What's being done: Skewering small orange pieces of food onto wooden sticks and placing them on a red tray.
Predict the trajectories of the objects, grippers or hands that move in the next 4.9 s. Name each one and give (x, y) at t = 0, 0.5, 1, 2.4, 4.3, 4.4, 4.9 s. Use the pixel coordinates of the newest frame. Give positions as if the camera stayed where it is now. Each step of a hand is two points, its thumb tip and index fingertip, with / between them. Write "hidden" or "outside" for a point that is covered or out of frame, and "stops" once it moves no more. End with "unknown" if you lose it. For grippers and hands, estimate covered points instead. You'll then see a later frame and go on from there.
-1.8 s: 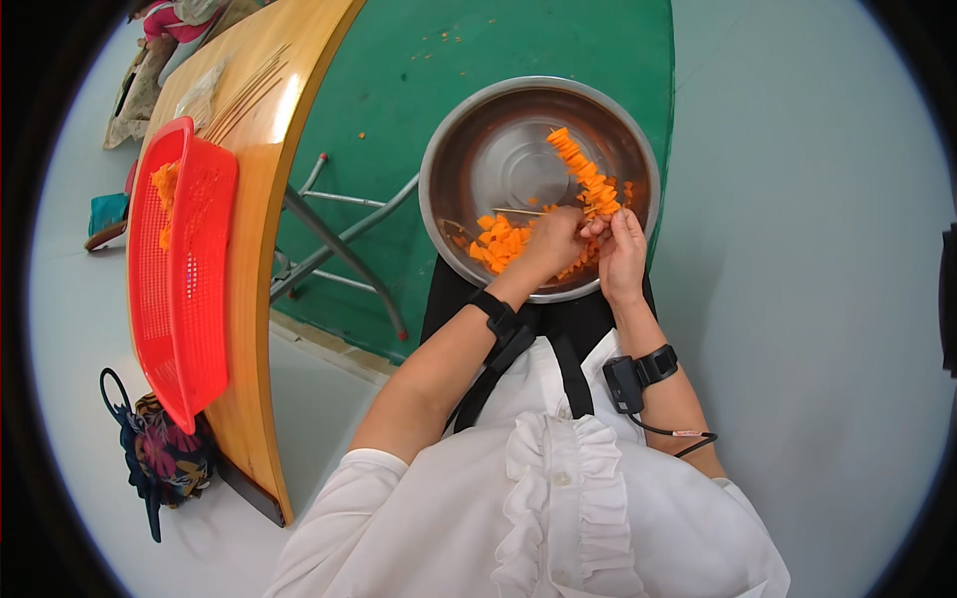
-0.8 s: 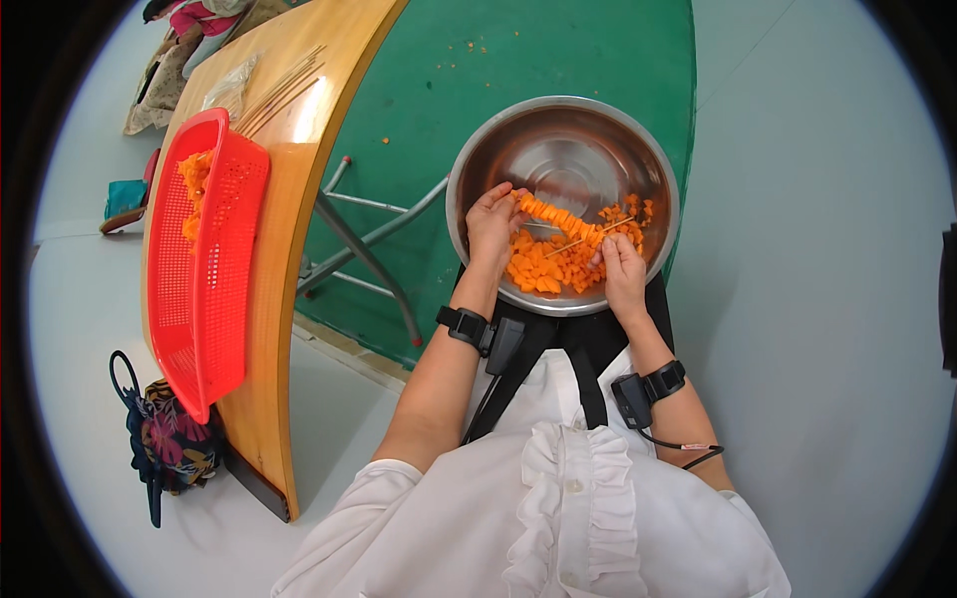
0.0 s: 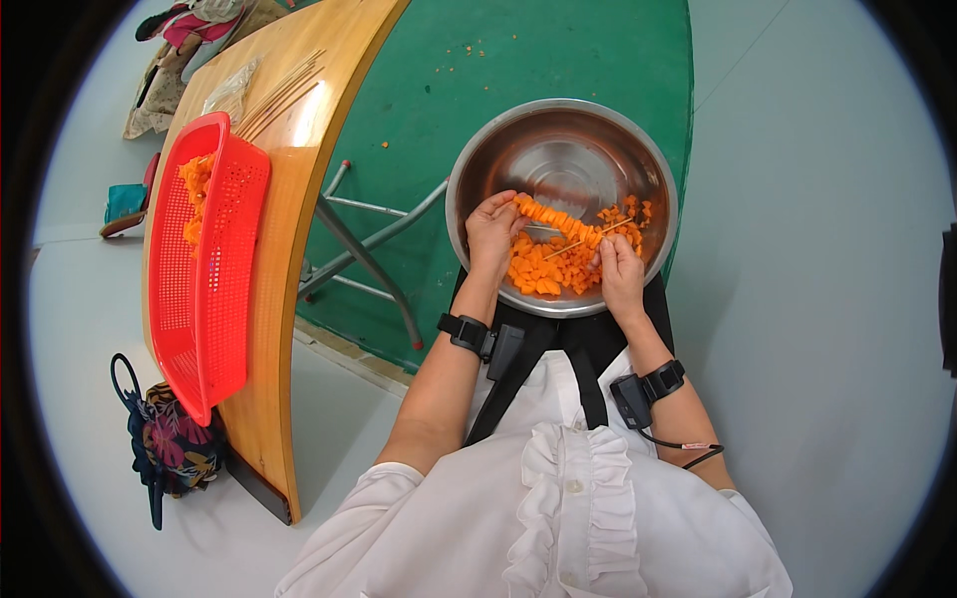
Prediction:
skewer full of orange pieces: (559, 221) (559, 222) (561, 224) (571, 211) (180, 269) (183, 269) (191, 278)
left hand: (513, 201)/(516, 192) (512, 203)/(515, 195) (513, 208)/(517, 198) (534, 225)/(536, 211) (605, 278)/(596, 267) (605, 278)/(596, 267) (594, 278)/(591, 269)
right hand: (605, 239)/(599, 254) (604, 240)/(600, 252) (602, 241)/(598, 253) (616, 234)/(606, 248) (218, 245)/(226, 230) (220, 247)/(227, 232) (189, 213)/(199, 199)

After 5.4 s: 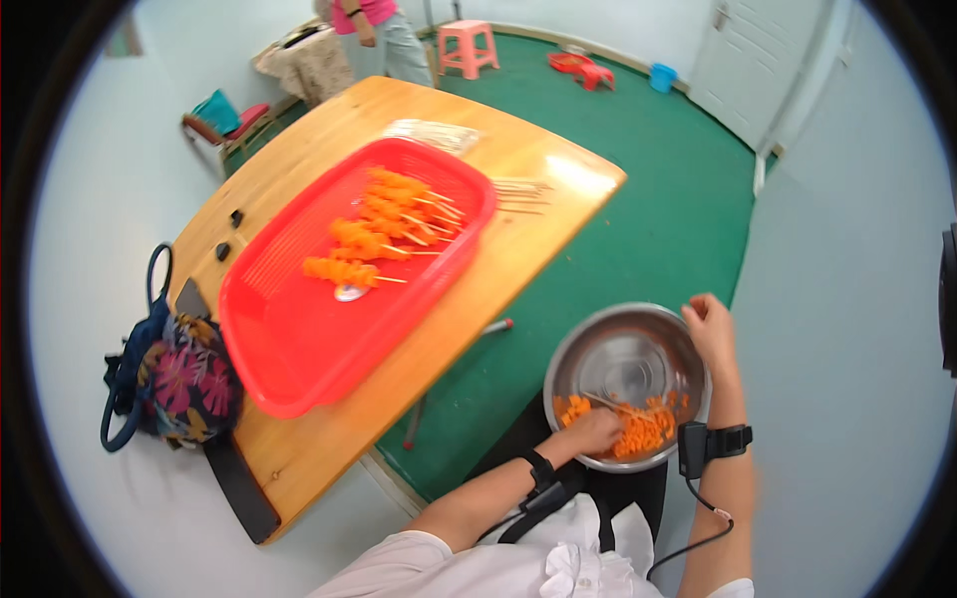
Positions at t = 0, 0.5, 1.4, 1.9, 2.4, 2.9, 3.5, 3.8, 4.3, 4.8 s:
thin wooden stick: hidden (628, 411) (612, 411) (623, 384) (636, 380) (620, 392) (620, 396) (609, 395) (614, 397) (619, 400)
left hand: (617, 435)/(614, 432) (591, 401)/(597, 392) (595, 410)/(596, 407) (583, 377)/(586, 366) (598, 396)/(597, 392) (594, 376)/(597, 370) (587, 405)/(588, 398) (586, 386)/(587, 375) (584, 385)/(586, 373) (590, 381)/(592, 371)
right hand: (681, 303)/(687, 301) (679, 404)/(695, 390) (634, 408)/(633, 405) (638, 407)/(636, 407) (646, 406)/(644, 402) (635, 415)/(635, 412) (633, 420)/(631, 421) (623, 420)/(623, 415) (618, 424)/(620, 419) (636, 416)/(633, 411)

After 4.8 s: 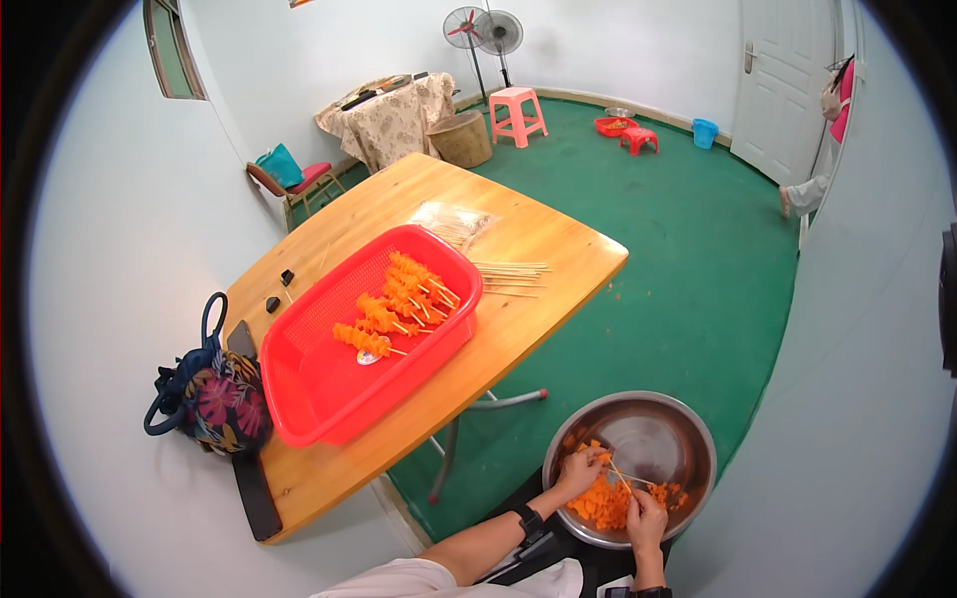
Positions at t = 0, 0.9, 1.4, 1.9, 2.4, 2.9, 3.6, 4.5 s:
thin wooden stick: (622, 480) (616, 480) (617, 478) (613, 482) (615, 484) (614, 475) (616, 471) (648, 459)
small orange food piece: (604, 459) (598, 455) (597, 453) (597, 458) (603, 467) (621, 485) (621, 487) (651, 486)
left hand: (600, 459)/(604, 450) (596, 460)/(598, 450) (595, 458)/(598, 450) (592, 462)/(598, 454) (600, 471)/(607, 463) (603, 487)/(618, 480) (606, 487)/(618, 478) (595, 470)/(600, 466)

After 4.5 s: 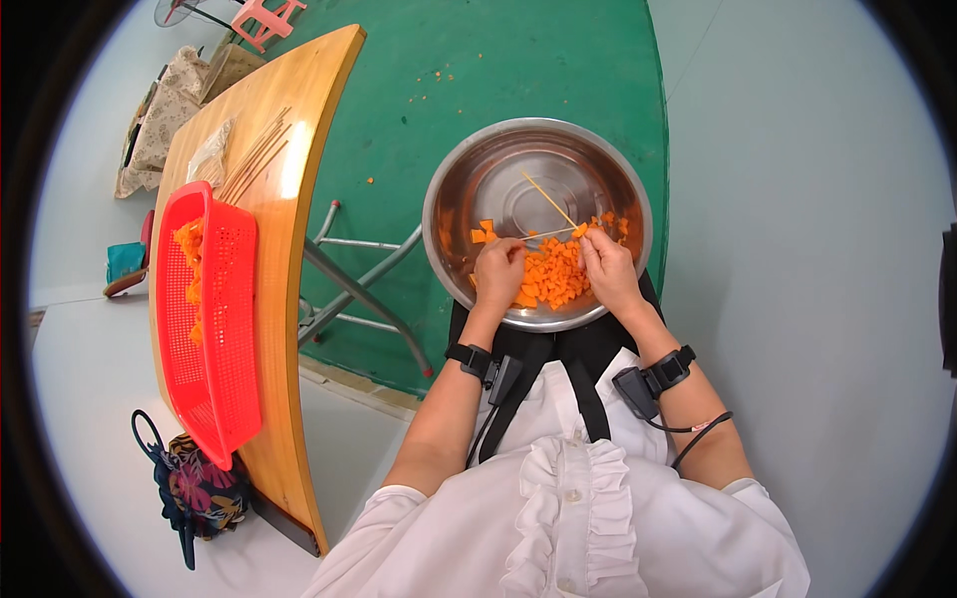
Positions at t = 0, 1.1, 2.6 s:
thin wooden stick: (553, 205) (532, 227) (535, 254)
left hand: (514, 249)/(516, 241) (507, 244)/(508, 234) (499, 241)/(494, 231)
right hand: (583, 241)/(581, 243) (571, 252)/(576, 257) (571, 272)/(580, 278)

